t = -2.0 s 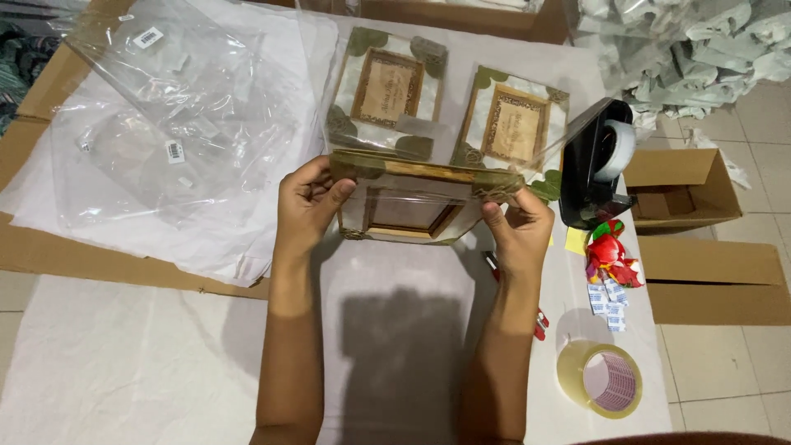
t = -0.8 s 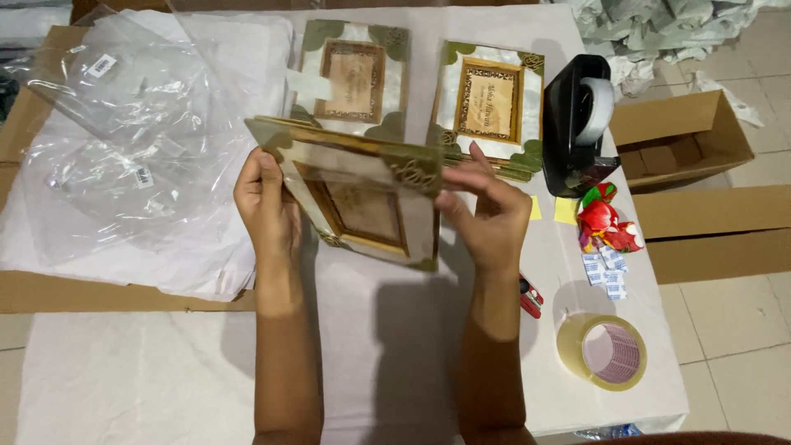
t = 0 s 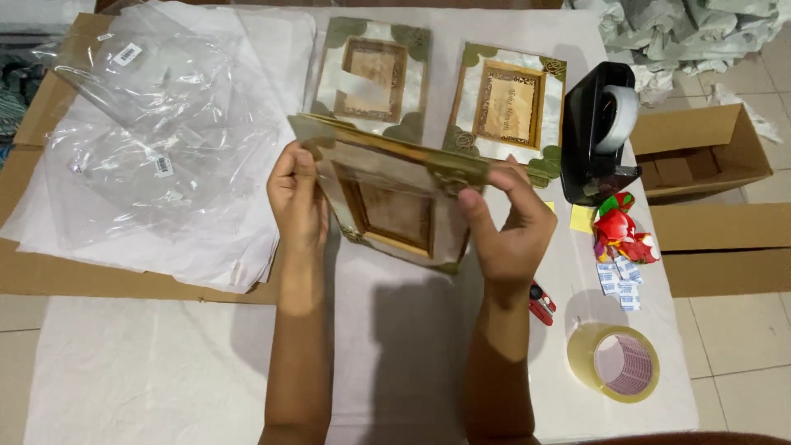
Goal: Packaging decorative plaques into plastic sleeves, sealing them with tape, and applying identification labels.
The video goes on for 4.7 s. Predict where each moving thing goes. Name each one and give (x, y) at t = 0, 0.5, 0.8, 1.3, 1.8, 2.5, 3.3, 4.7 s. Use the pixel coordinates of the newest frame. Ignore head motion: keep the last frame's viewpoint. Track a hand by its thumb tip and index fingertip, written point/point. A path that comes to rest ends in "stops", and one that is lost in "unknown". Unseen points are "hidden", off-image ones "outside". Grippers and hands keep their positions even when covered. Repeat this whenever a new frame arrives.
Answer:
decorative photo frame with green corners: (389, 195) (403, 181) (405, 178) (403, 175) (406, 180) (409, 184) (410, 182) (415, 176)
clear plastic sleeve with barcode: (386, 124) (410, 118) (413, 123) (415, 119) (420, 126) (419, 132) stops
left hand: (301, 154)/(314, 147) (327, 158)/(335, 147) (333, 166)/(335, 157) (328, 161)/(334, 151) (333, 165)/(337, 155) (339, 171)/(340, 161) (338, 169)/(338, 158) (345, 173)/(340, 158)
right hand: (464, 190)/(472, 175) (484, 179)/(490, 163) (474, 182)/(483, 170) (541, 173)/(545, 163) (439, 206)/(438, 189) (451, 205)/(451, 207) (459, 202)/(464, 199) (484, 189)/(486, 172)

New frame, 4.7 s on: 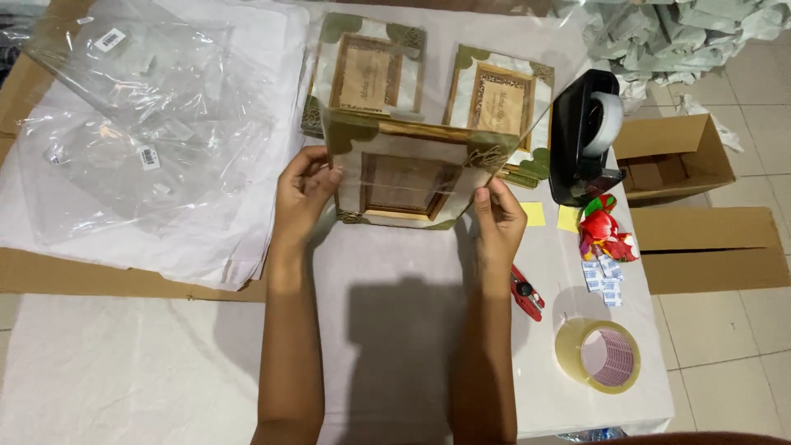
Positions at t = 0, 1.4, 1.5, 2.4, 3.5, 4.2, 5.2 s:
decorative photo frame with green corners: (410, 173) (385, 181) (384, 178) (383, 164) (386, 164) (398, 177) (391, 233)
clear plastic sleeve with barcode: (420, 130) (384, 150) (383, 147) (381, 141) (384, 143) (399, 157) (383, 212)
left hand: (342, 169)/(336, 154) (335, 177)/(323, 150) (335, 176)/(324, 152) (326, 174)/(322, 152) (326, 179)/(321, 165) (341, 178)/(343, 180) (296, 158)/(304, 166)
right hand: (478, 188)/(479, 171) (452, 189)/(448, 166) (459, 185)/(449, 164) (452, 188)/(455, 155) (437, 192)/(449, 159) (454, 183)/(448, 185) (450, 214)/(447, 216)

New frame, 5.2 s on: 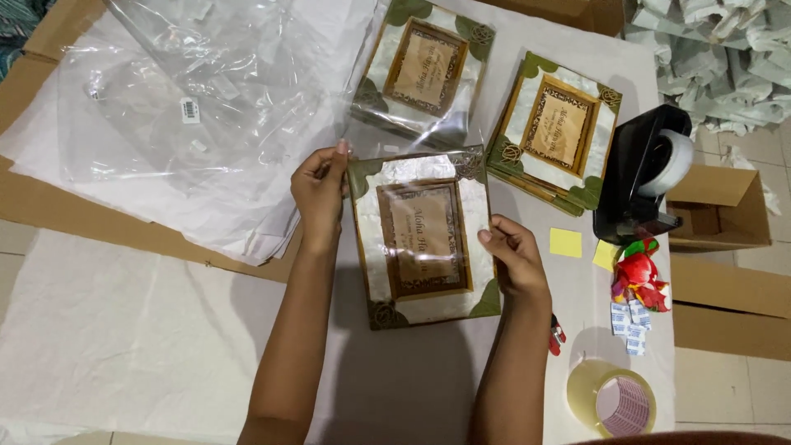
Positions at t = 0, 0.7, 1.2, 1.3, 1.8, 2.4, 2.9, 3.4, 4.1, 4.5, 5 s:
decorative photo frame with green corners: (423, 239) (418, 250) (415, 269) (423, 260) (445, 195) (440, 177) (436, 174) (437, 175) stops
clear plastic sleeve with barcode: (419, 216) (414, 228) (409, 246) (416, 237) (448, 175) (443, 160) (440, 160) (440, 160) (442, 162) stops
left hand: (343, 144)/(348, 153) (340, 143)/(352, 147) (307, 134)/(332, 131) (301, 129)/(339, 128) (392, 177)/(390, 158) (376, 171)/(377, 155) (382, 171)/(380, 164) (380, 172)/(379, 180) (383, 176)/(383, 172) (380, 184)/(379, 201) (385, 173)/(382, 163)
right hand: (486, 231)/(483, 232) (471, 241)/(466, 234) (467, 257)/(466, 254) (473, 247)/(471, 239) (504, 201)/(498, 189) (505, 202)/(510, 184) (498, 200)/(506, 179) (500, 202)/(514, 179) (493, 198)/(500, 179) (491, 209)/(498, 197) (498, 202)/(512, 177)

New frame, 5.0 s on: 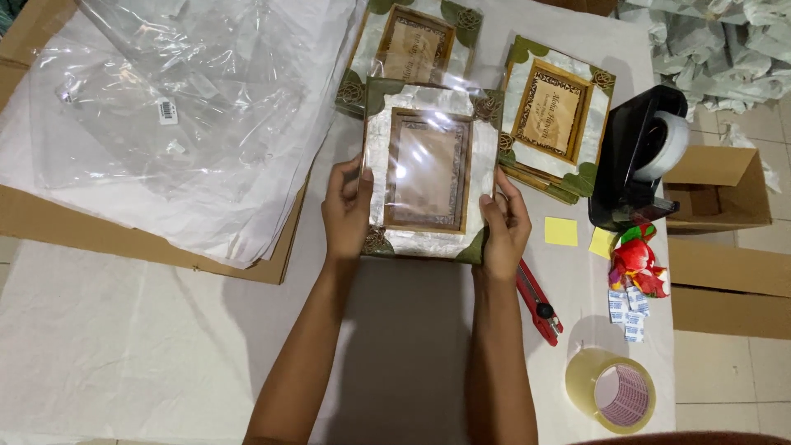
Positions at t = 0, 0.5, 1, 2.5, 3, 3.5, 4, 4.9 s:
decorative photo frame with green corners: (430, 171) (430, 174) (420, 158) (425, 141) (423, 135) (428, 139) (415, 185) (420, 212)
clear plastic sleeve with barcode: (431, 162) (432, 165) (421, 151) (425, 141) (423, 135) (428, 139) (415, 185) (420, 212)
left hand: (370, 171)/(366, 161) (364, 178)/(358, 188) (402, 219)/(362, 141) (389, 220)/(367, 152) (386, 211)/(385, 186) (372, 215)/(360, 197) (307, 151)/(330, 130) (366, 180)/(366, 172)
right hand: (488, 197)/(501, 169) (486, 207)/(499, 188) (440, 241)/(500, 166) (440, 230)/(469, 180) (450, 223)/(461, 202) (482, 203)/(501, 196) (522, 186)/(505, 182) (531, 195)/(506, 206)

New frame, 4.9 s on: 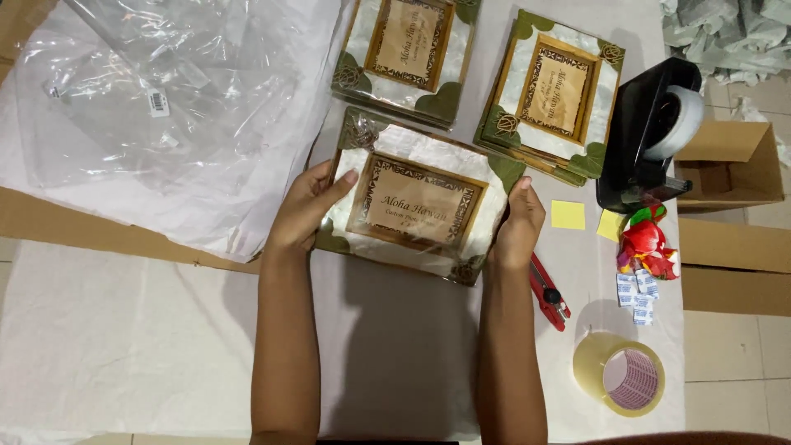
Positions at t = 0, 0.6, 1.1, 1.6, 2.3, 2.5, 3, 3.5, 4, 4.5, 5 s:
decorative photo frame with green corners: (415, 200) (422, 189) (442, 136) (334, 189) (399, 159) (392, 155) (405, 143) stops
clear plastic sleeve with barcode: (415, 200) (422, 189) (442, 136) (334, 189) (399, 159) (392, 155) (405, 143) (402, 145) (406, 143) (399, 148) (400, 151)
small yellow paper label: (567, 215) (567, 215) (567, 215) (567, 215) (567, 215) (567, 215) (567, 215) (567, 215) (559, 209) (459, 206) (422, 231)
left hand: (358, 169)/(359, 160) (346, 157)/(352, 151) (330, 171)/(339, 111) (284, 187)/(297, 184) (346, 148)/(344, 128) (336, 138)/(335, 117) (366, 144)/(331, 108) (397, 241)/(400, 192) (393, 233)/(400, 224) (387, 224)/(386, 225) (394, 224)/(396, 226)
right hand: (530, 179)/(505, 192) (527, 190)/(492, 176) (500, 230)/(508, 190) (404, 270)/(395, 239) (460, 186)/(475, 157) (426, 229)/(461, 148) (435, 225)/(478, 146) (442, 214)/(475, 156) (519, 220)/(537, 203) (454, 221)/(477, 210) (433, 262)/(432, 242)

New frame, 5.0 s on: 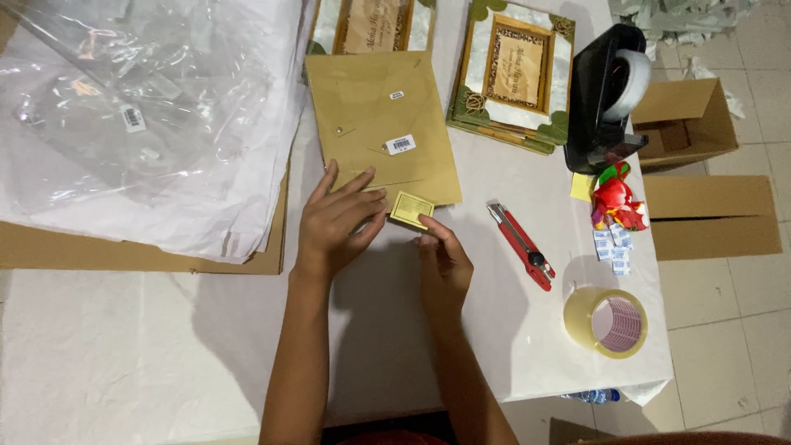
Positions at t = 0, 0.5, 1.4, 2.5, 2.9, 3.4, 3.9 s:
decorative photo frame with green corners: (382, 130) (384, 130) (387, 134) (385, 135) (407, 183) (431, 301) (404, 247)
clear plastic sleeve with barcode: (382, 136) (384, 135) (387, 139) (385, 139) (407, 187) (431, 304) (405, 252)
small yellow paper label: (412, 210) (427, 205) (424, 205) (388, 162) (401, 191) (391, 246) (385, 184)
left hand: (385, 207)/(387, 208) (387, 197)/(391, 197) (403, 205)/(405, 203) (400, 201)/(404, 199) (416, 242)/(417, 244) (438, 382)/(437, 370) (413, 311)/(415, 311)
right hand: (426, 239)/(422, 220) (420, 238)/(425, 209) (426, 222)/(446, 207) (400, 231)/(391, 197) (421, 238)/(414, 227) (429, 347)/(414, 325) (439, 355)/(412, 345)

